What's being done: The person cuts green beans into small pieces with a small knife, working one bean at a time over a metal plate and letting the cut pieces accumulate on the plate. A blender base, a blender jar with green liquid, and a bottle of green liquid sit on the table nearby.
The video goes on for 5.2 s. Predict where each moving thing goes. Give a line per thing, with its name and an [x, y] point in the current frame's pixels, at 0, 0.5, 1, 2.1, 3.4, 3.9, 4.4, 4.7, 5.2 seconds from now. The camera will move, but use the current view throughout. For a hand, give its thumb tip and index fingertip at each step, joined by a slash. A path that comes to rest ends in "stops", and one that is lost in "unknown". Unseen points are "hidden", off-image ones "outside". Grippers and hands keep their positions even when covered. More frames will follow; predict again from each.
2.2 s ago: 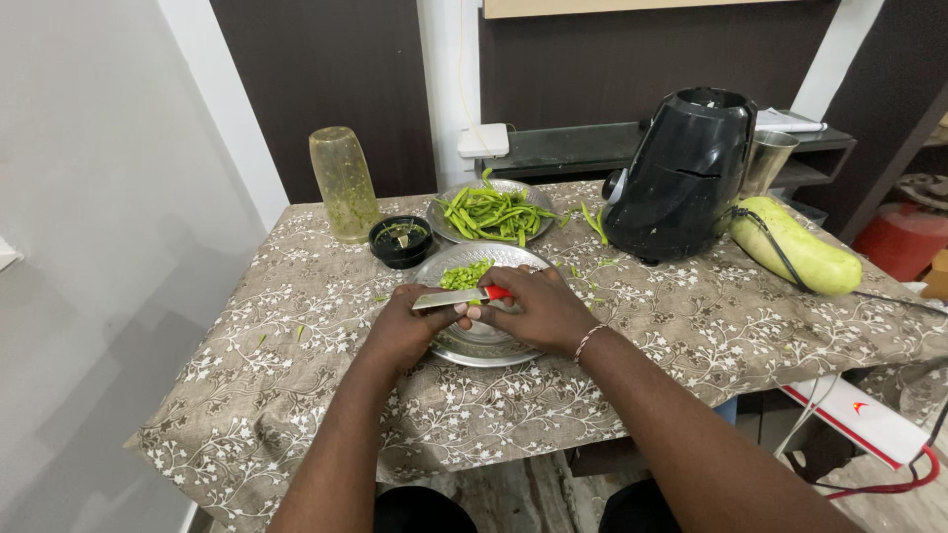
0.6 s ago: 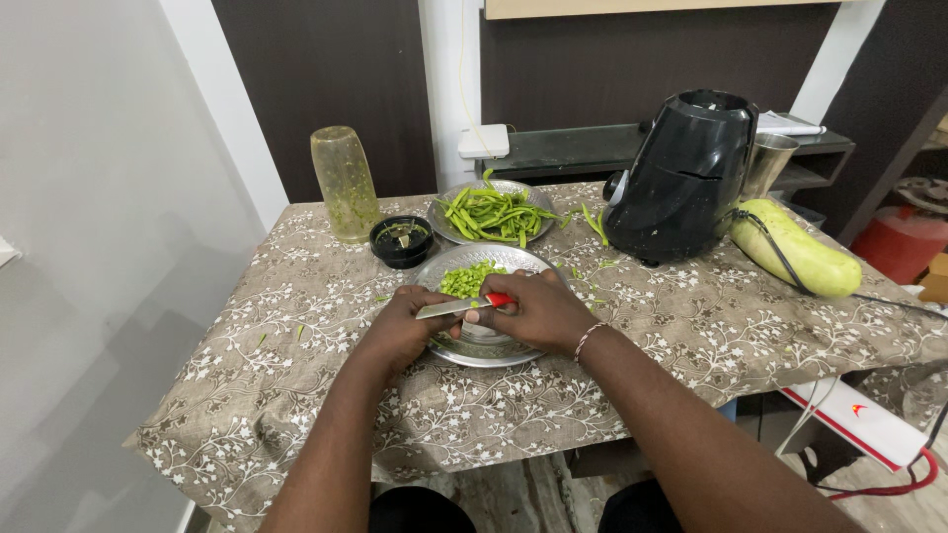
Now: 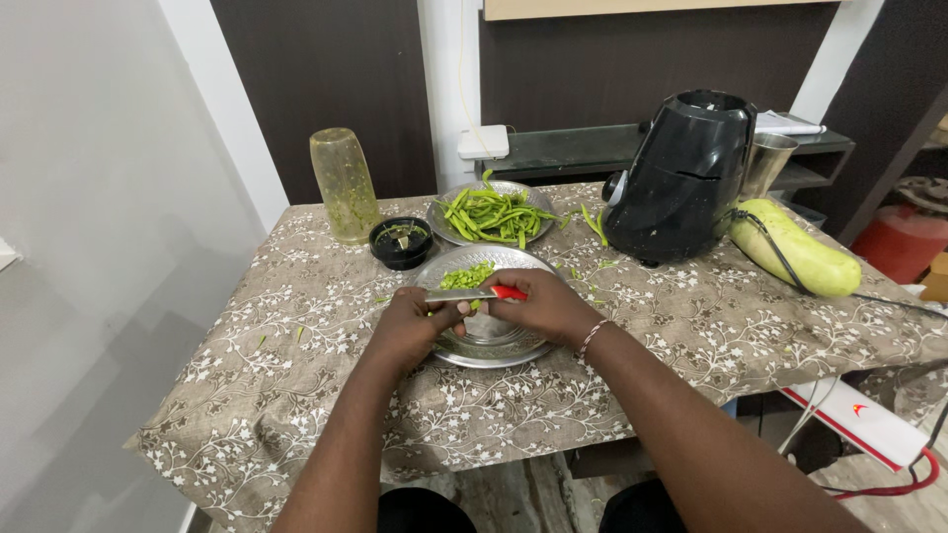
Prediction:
small knife with red handle: [484, 293] [485, 297] [483, 298] [497, 297] [467, 293] [469, 286] [560, 242] [607, 244] [541, 225]
green bean: [474, 305] [475, 309] [474, 307] [477, 309] [479, 328] [463, 316] [465, 311] [458, 309] [436, 308]
left hand: [467, 311]/[457, 331] [465, 313]/[464, 326] [464, 312]/[460, 329] [461, 318]/[468, 321] [456, 311]/[458, 306] [446, 304]/[446, 303] [449, 297]/[448, 299] [440, 295]/[443, 298] [433, 294]/[431, 287]
right hand: [484, 309]/[480, 297] [486, 314]/[482, 302] [492, 314]/[489, 298] [489, 314]/[487, 304] [466, 312]/[476, 292] [471, 309]/[482, 305] [547, 258]/[553, 263] [590, 260]/[599, 258] [538, 239]/[550, 229]

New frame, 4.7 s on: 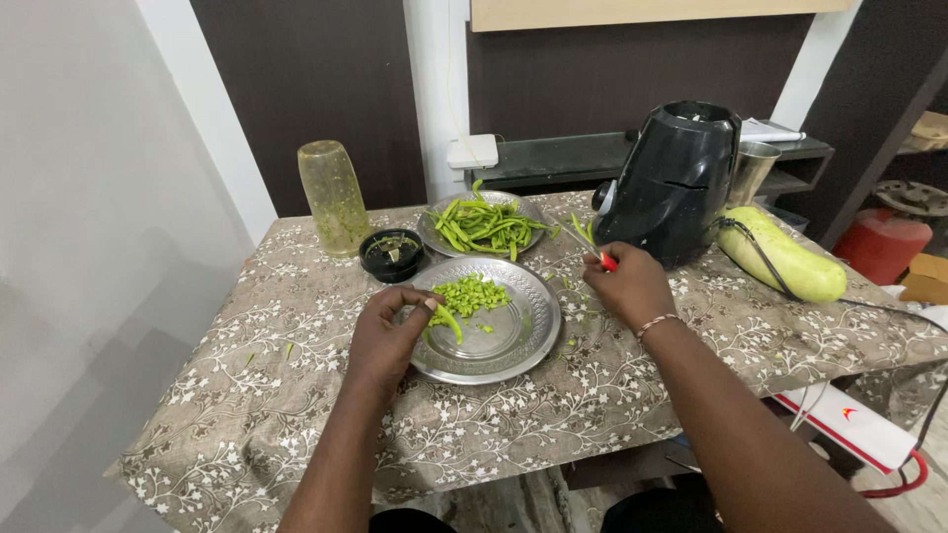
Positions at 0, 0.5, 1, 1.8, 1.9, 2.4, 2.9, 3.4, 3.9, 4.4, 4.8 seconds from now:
small knife with red handle: [595, 252] [530, 234] [455, 289] [457, 304] [457, 304] [456, 309] [464, 286] [472, 278] [464, 286] [459, 300] [459, 302]
green bean: [449, 320] [427, 319] [453, 308] stops
right hand: [579, 267]/[589, 265] [527, 248]/[539, 238] [456, 321]/[468, 291] [445, 328]/[471, 312] [444, 329]/[471, 313] [443, 330]/[482, 322] [463, 321]/[469, 295] [465, 280]/[489, 307] [454, 327]/[477, 284] [451, 333]/[469, 302] [447, 328]/[474, 312]

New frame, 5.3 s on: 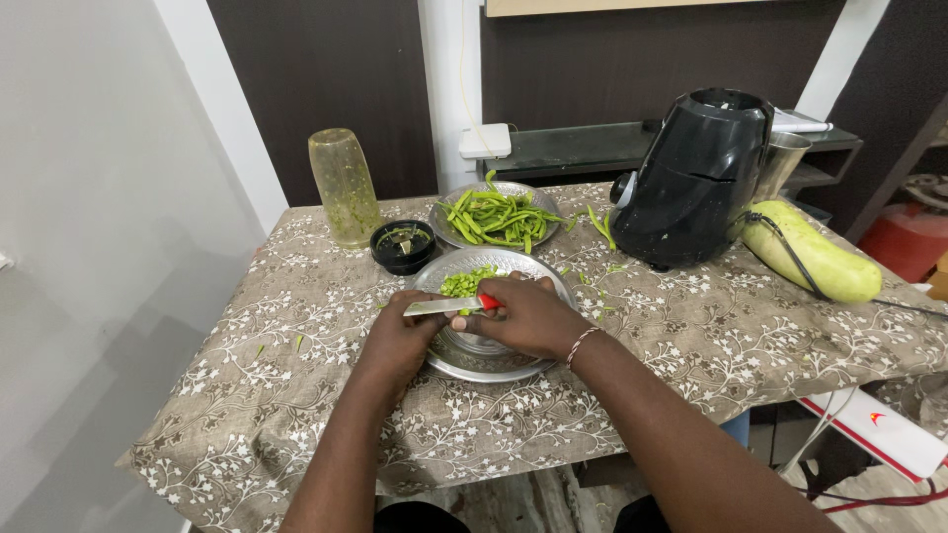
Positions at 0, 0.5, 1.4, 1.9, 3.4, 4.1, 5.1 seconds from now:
small knife with red handle: [470, 303] [473, 302] [493, 286] [496, 288] [501, 300] [490, 310] [508, 312]
green bean: [465, 312] [467, 312] [472, 311] [468, 307] [465, 330] stops
left hand: [443, 318]/[433, 299] [446, 316]/[442, 302] [465, 328]/[466, 308] [460, 313]/[463, 307] [468, 324]/[465, 323] [456, 331]/[453, 324] [461, 313]/[457, 319]
right hand: [455, 328]/[492, 320] [461, 330]/[491, 316] [476, 309]/[478, 303] [479, 308]/[485, 304] [484, 318]/[483, 306] [481, 331]/[481, 314] [485, 329]/[475, 301]

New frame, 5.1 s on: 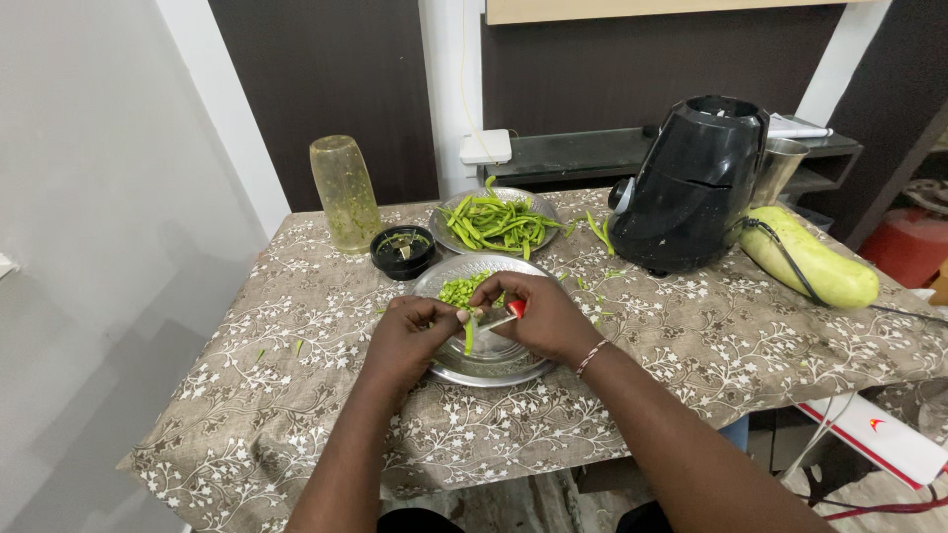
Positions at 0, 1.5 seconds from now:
small knife with red handle: [508, 315] [485, 340]

